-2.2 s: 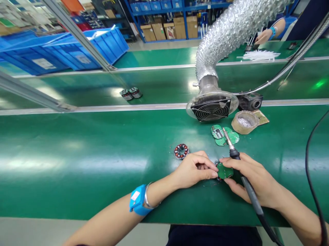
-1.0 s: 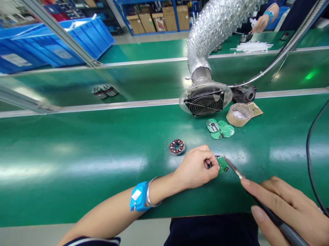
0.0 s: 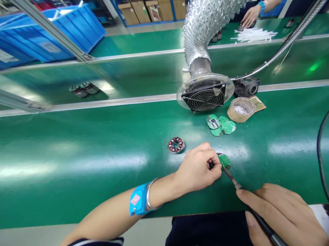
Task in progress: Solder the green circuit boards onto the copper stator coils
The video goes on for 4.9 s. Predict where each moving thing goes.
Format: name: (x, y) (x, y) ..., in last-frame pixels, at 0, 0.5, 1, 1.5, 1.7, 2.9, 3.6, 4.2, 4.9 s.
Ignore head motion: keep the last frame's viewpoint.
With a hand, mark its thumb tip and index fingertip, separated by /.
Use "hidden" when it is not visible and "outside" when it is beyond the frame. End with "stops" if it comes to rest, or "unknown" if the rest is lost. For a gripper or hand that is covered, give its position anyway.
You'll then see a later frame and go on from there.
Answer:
soldering iron: (261, 220) (246, 183) (245, 183) (251, 181) (254, 178) (286, 216) (285, 215) (247, 184) (249, 167)
left hand: (216, 166)/(216, 170) (213, 162)/(216, 164) (209, 169)/(216, 172) (225, 173)/(219, 170) (225, 173)/(220, 171) (218, 171)/(220, 173) (219, 169)/(220, 172) (209, 169)/(218, 172) (229, 167)/(216, 168)
right hand: (254, 209)/(238, 198) (230, 171)/(224, 162) (228, 169)/(223, 160) (231, 169)/(228, 161) (231, 165)/(229, 156) (269, 205)/(255, 195) (270, 204)/(256, 197) (229, 169)/(222, 163) (229, 159)/(224, 151)

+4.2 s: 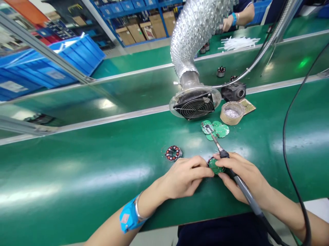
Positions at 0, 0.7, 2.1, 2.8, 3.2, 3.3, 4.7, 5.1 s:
soldering iron: (241, 184) (239, 168) (259, 208) (265, 207) (253, 142) (260, 162) (238, 172) (239, 166)
left hand: (205, 173)/(214, 176) (222, 169)/(211, 172) (210, 164)/(210, 167) (210, 164)/(210, 167) (210, 164)/(209, 167) (212, 169)/(210, 163) (210, 176)/(210, 163) (221, 185)/(218, 166)
right hand: (224, 172)/(215, 166) (221, 162)/(214, 154) (243, 193)/(231, 186) (251, 195)/(235, 188) (240, 136)/(233, 129) (234, 153)/(230, 148) (219, 174)/(212, 166) (219, 175)/(216, 159)

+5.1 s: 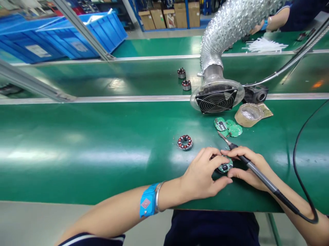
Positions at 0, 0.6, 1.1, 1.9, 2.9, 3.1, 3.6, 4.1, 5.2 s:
soldering iron: (252, 167) (241, 179) (236, 182) (249, 179) (255, 188) (257, 178) (253, 170) (256, 162) (247, 176)
stator with green circuit board: (224, 165) (224, 167) (228, 167) (231, 163) (233, 179) (232, 173) (224, 174) (179, 148) (179, 148)
copper stator coil: (185, 142) (185, 142) (185, 142) (185, 142) (185, 142) (185, 142) (185, 142) (185, 142) (229, 166)
left hand: (229, 181)/(229, 163) (226, 176)/(227, 159) (231, 176)/(230, 161) (221, 163)/(218, 164) (228, 179)/(220, 170) (230, 169)/(221, 166) (226, 181)/(230, 159) (186, 150)/(189, 136) (225, 173)/(222, 152)
right hand: (228, 172)/(229, 156) (226, 177)/(228, 161) (227, 177)/(227, 156) (230, 173)/(233, 156) (233, 185)/(235, 171) (235, 183)/(237, 165) (233, 176)/(238, 162) (243, 161)/(240, 152) (228, 174)/(231, 158)

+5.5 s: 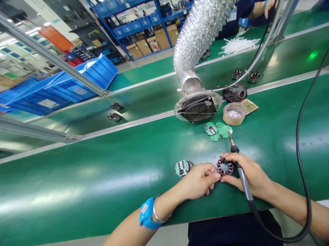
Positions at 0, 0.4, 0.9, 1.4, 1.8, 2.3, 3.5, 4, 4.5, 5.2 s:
soldering iron: (243, 176) (244, 176) (244, 176) (242, 176) (242, 178) (250, 181) (261, 179) (261, 177) (253, 178) (281, 185)
copper stator coil: (225, 166) (226, 165) (226, 164) (226, 164) (227, 166) (233, 170) (230, 172) (231, 170) (226, 171) (226, 171)
round green circuit board: (211, 128) (211, 128) (211, 128) (211, 128) (211, 128) (212, 144) (230, 169) (232, 167) (226, 167) (226, 167)
left hand: (222, 174)/(215, 178) (213, 168)/(206, 161) (212, 181)/(204, 169) (232, 184)/(225, 191) (208, 156)/(209, 157) (219, 150)/(215, 136) (222, 165)/(224, 173) (219, 168)/(220, 168) (226, 175)/(223, 176) (222, 175)/(222, 178)
right hand: (224, 177)/(225, 160) (224, 175)/(227, 161) (223, 174)/(227, 161) (224, 173)/(226, 161) (223, 175)/(227, 162) (229, 179)/(233, 165) (239, 180)/(236, 166) (237, 175)/(238, 162) (230, 180)/(231, 163) (258, 174)/(248, 157)

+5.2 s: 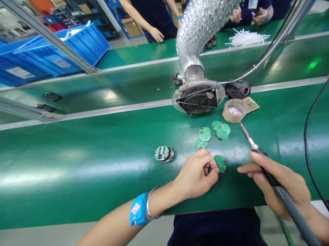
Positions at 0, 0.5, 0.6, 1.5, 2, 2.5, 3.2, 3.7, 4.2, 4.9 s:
soldering iron: (278, 188) (278, 197) (278, 197) (275, 198) (274, 198) (267, 182) (242, 179) (246, 160) (248, 160) (257, 178)
pair of copper stator coils: (177, 79) (177, 79) (177, 79) (177, 79) (177, 79) (177, 79) (177, 79) (134, 83) (141, 88) (170, 122)
left hand: (215, 172)/(215, 175) (215, 171)/(216, 173) (215, 170)/(216, 173) (214, 170)/(214, 173) (214, 170)/(214, 173) (215, 169)/(215, 172) (204, 170)/(204, 173) (144, 84)/(129, 83) (148, 91)/(141, 85) (190, 155)/(194, 152)
right hand: (254, 174)/(248, 157) (262, 194)/(248, 183) (262, 194)/(248, 182) (261, 193)/(246, 185) (261, 193)/(244, 185) (245, 168)/(236, 160) (225, 172)/(222, 165) (233, 167)/(232, 158) (235, 160)/(234, 153) (234, 168)/(236, 161)

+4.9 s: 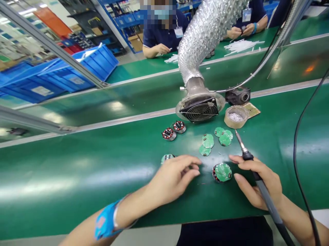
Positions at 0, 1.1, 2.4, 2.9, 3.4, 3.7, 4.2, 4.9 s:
soldering iron: (260, 184) (260, 204) (270, 219) (284, 208) (249, 188) (249, 185) (245, 176) (247, 176)
left hand: (194, 163)/(198, 160) (218, 180)/(220, 183) (219, 177)/(220, 181) (219, 177)/(220, 181) (209, 178)/(216, 180) (224, 186)/(223, 185) (229, 182)/(220, 182) (216, 172)/(215, 175)
right hand: (238, 175)/(239, 168) (247, 190)/(229, 179) (263, 209)/(248, 203) (264, 192)/(252, 181) (232, 178)/(224, 171) (232, 178)/(226, 170) (225, 170)/(219, 163) (229, 167)/(219, 165)

